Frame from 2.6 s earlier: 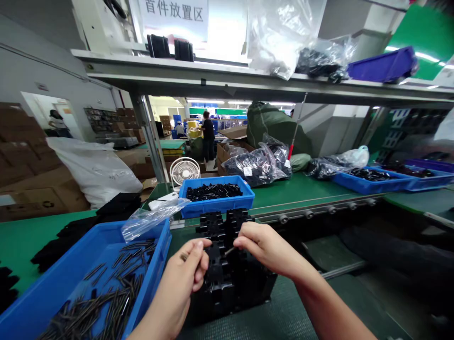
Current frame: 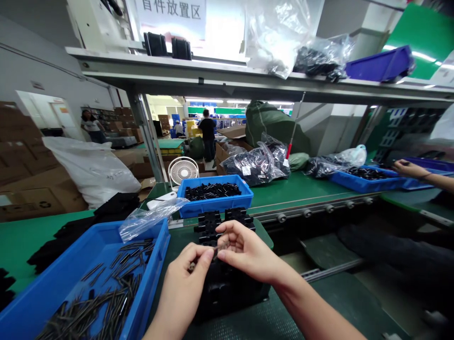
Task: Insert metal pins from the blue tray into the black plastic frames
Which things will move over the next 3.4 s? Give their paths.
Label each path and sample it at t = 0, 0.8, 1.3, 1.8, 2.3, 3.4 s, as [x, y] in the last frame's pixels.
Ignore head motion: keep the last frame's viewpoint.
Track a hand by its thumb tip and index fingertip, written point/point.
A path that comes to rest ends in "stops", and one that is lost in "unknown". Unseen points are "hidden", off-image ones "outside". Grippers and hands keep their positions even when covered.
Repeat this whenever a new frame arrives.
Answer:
metal pin: [219, 248] [221, 274] hidden hidden hidden hidden
metal pin: hidden [209, 240] [201, 233] [216, 244] [226, 251] hidden
left hand: [211, 249]/[214, 255] [202, 250]/[203, 249] [197, 237]/[196, 245] [209, 244]/[213, 259] [191, 233]/[198, 248] [204, 253]/[205, 255]
right hand: [218, 257]/[218, 233] [223, 265]/[219, 250] [209, 282]/[206, 281] [225, 240]/[222, 240] [232, 235]/[236, 244] [226, 278]/[218, 242]

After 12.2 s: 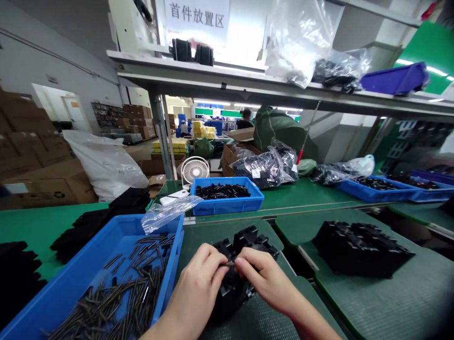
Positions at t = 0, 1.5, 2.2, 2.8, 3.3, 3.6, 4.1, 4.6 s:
bunch of metal pins: hidden hidden [225, 269] [225, 272] [228, 273] [231, 274] [236, 275] [227, 270]
metal pin: [230, 263] [240, 260] hidden hidden hidden hidden hidden hidden
left hand: [224, 266]/[230, 269] [214, 250]/[215, 251] [225, 254]/[225, 277] [237, 272]/[240, 263] [234, 273]/[238, 276] [230, 278]/[238, 278] [239, 274]/[243, 265] [241, 272]/[241, 272]
right hand: [237, 259]/[241, 275] [247, 252]/[247, 264] [244, 264]/[243, 269] [243, 265]/[244, 272] [243, 269]/[240, 265] [242, 286]/[236, 285] [246, 268]/[246, 270] [247, 271]/[241, 271]

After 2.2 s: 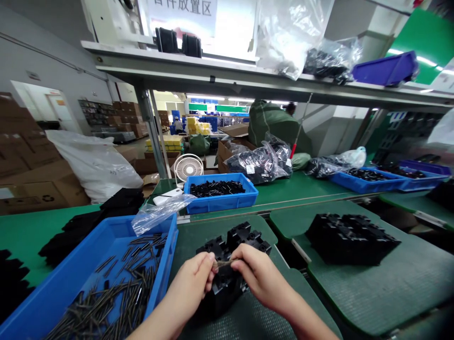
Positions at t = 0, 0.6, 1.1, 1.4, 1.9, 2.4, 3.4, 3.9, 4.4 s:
bunch of metal pins: [216, 267] [215, 270] [218, 271] [221, 272] [226, 273] [217, 268] [214, 259] [217, 265] [215, 260]
left hand: [216, 253]/[216, 275] [227, 270]/[231, 261] [224, 271]/[228, 274] [221, 276]/[228, 276] [229, 272]/[234, 262] [231, 270]/[232, 270] [223, 261]/[221, 254] [223, 269]/[218, 244] [221, 260]/[218, 259]
right hand: [235, 262]/[234, 267] [234, 263]/[234, 270] [233, 267]/[230, 263] [232, 285]/[226, 284] [236, 266]/[236, 268] [237, 269]/[231, 269] [277, 240]/[271, 245] [227, 262]/[227, 256] [218, 251]/[223, 255]

